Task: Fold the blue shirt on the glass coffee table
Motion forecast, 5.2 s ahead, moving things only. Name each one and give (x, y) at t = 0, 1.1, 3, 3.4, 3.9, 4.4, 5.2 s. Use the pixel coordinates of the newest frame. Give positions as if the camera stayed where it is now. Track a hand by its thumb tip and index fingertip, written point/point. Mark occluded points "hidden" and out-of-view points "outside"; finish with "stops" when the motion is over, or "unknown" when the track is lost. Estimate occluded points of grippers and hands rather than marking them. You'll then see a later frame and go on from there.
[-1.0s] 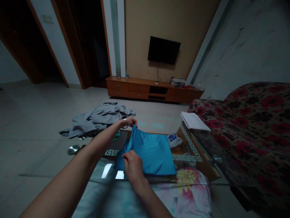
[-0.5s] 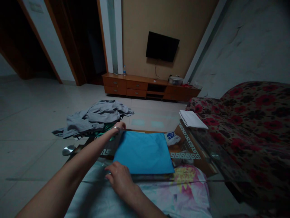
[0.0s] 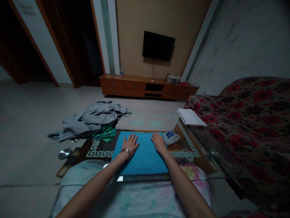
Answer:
blue shirt: (141, 154) (141, 154) (146, 165) (144, 157) (148, 152) (146, 150) (192, 146)
left hand: (139, 144)/(138, 137) (124, 181)/(129, 165) (131, 140)/(131, 139) (131, 134)/(130, 133) (133, 131)/(131, 129) (132, 135)/(129, 130) (147, 142)/(147, 140)
right hand: (153, 138)/(153, 134) (168, 175)/(165, 163) (166, 143)/(166, 143) (167, 135)/(166, 136) (168, 130)/(167, 132) (169, 142)/(166, 138) (217, 142)/(213, 139)

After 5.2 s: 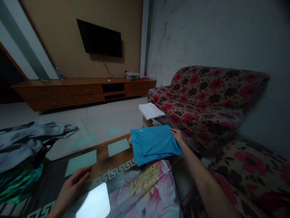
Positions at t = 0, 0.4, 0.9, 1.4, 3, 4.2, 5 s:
blue shirt: (155, 144) (162, 141) (164, 141) (164, 143) (146, 177) (178, 136) (167, 135)
left hand: (90, 173)/(93, 168) (91, 173)/(94, 169) (89, 175)/(92, 172) (86, 177)/(89, 174) (122, 152)/(121, 151) (163, 126)/(161, 124) (150, 120)/(149, 118)
right hand: (172, 132)/(170, 130) (181, 134)/(180, 131) (137, 140)/(139, 136) (142, 137)/(144, 135) (154, 141)/(153, 137) (185, 121)/(184, 120) (167, 117)/(167, 114)

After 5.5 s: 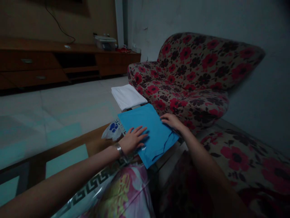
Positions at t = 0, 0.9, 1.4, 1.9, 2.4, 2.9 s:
blue shirt: (148, 131) (148, 132) (151, 132) (152, 127) (148, 130) (149, 130)
left hand: (144, 145)/(147, 137) (149, 177)/(153, 166) (171, 147)/(173, 146) (166, 126)/(166, 126) (163, 121)/(161, 122) (167, 123)/(166, 125)
right hand: (162, 120)/(159, 118) (168, 127)/(166, 127) (178, 130)/(175, 128) (184, 131)/(180, 130) (169, 128)/(172, 125) (172, 123)/(169, 127)

